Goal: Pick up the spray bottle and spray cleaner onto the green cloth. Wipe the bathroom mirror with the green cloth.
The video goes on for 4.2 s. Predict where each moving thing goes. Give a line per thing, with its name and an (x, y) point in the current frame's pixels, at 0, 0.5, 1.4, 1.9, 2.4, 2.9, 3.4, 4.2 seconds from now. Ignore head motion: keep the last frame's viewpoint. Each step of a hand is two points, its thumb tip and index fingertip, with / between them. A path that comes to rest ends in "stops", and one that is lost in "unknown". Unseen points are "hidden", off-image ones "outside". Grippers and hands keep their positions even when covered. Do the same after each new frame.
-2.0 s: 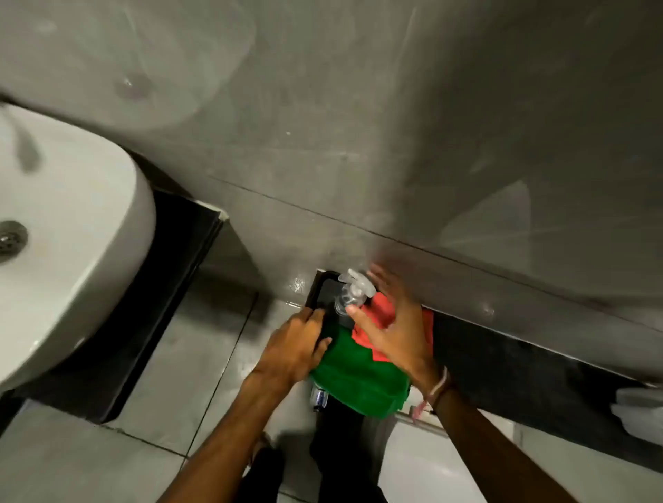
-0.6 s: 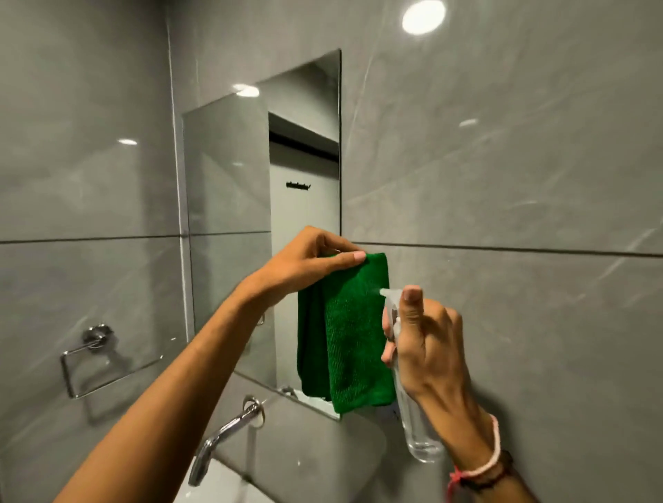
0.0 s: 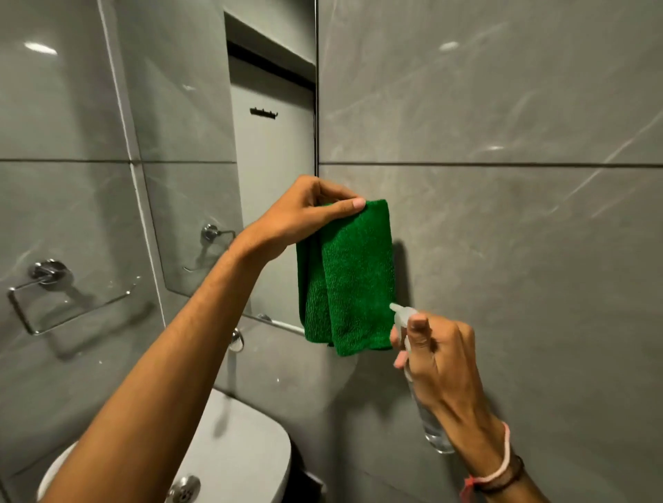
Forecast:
clear spray bottle: (425, 389) outside outside stops
green cloth: (347, 278) (378, 338) (363, 413) (318, 232) outside (180, 4) (200, 97) (166, 188)
left hand: (360, 204)/(364, 209) (387, 278)/(392, 277) (365, 371)/(379, 362) (250, 175)/(295, 166) outside outside (202, 74)/(182, 50) (162, 171)/(142, 163)
right hand: (425, 310)/(393, 349) (430, 445)/(447, 491) outside/(402, 502) (330, 163)/(315, 182) (335, 12)/outside (321, 35)/outside (318, 32)/outside (328, 63)/outside

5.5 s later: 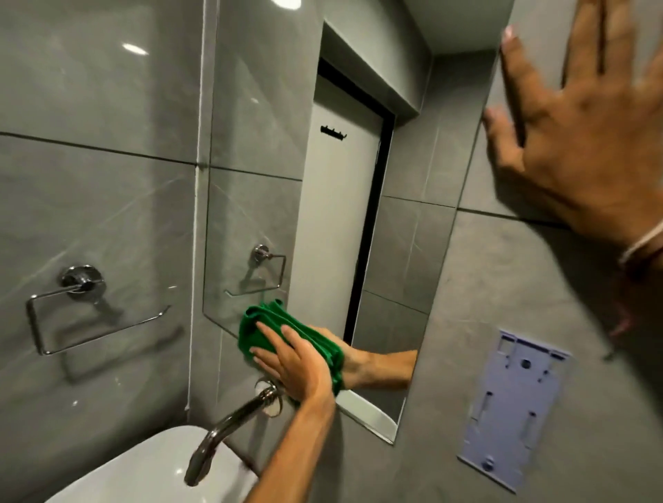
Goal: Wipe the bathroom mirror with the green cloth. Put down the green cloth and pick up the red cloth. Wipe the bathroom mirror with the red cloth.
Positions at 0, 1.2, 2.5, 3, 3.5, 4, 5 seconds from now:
green cloth: (290, 347) hidden outside outside outside hidden hidden
red cloth: hidden hidden outside outside outside (344, 297) outside
left hand: (283, 331)/(258, 327) outside outside outside outside (301, 244)/(365, 237) outside

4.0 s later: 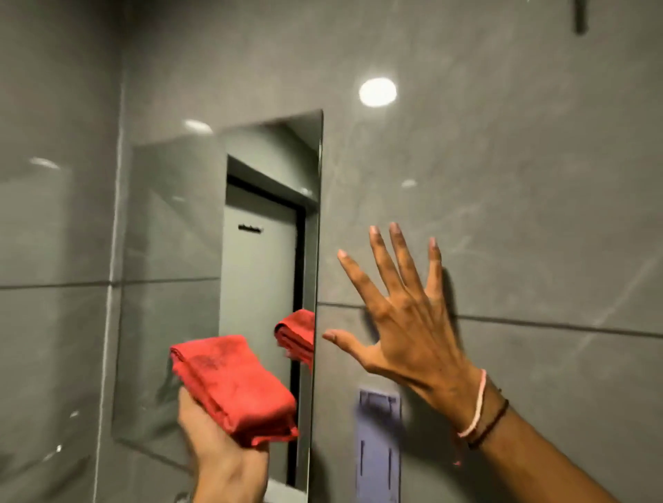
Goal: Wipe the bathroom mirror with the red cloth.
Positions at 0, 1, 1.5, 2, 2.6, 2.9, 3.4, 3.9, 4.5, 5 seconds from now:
red cloth: (235, 389) (193, 163) (203, 226) (301, 135) (141, 314) (243, 242) (194, 256) (181, 431) (278, 252) (512, 102)
left hand: (192, 355)/(236, 343) (205, 149)/(198, 127) (212, 199)/(192, 180) (318, 135)/(319, 100) (144, 300)/(123, 298) (262, 220)/(239, 195) (201, 261)/(187, 235) (181, 419)/(154, 422) (288, 226)/(261, 217) (522, 147)/(490, 59)
right hand: (324, 334)/(344, 254) (327, 229)/(329, 171) (325, 220)/(328, 170) (324, 234)/(339, 186) (322, 229)/(329, 177) (321, 231)/(327, 177) (327, 248)/(327, 196) (320, 249)/(322, 199) (353, 231)/(365, 176) (522, 66)/(498, 84)

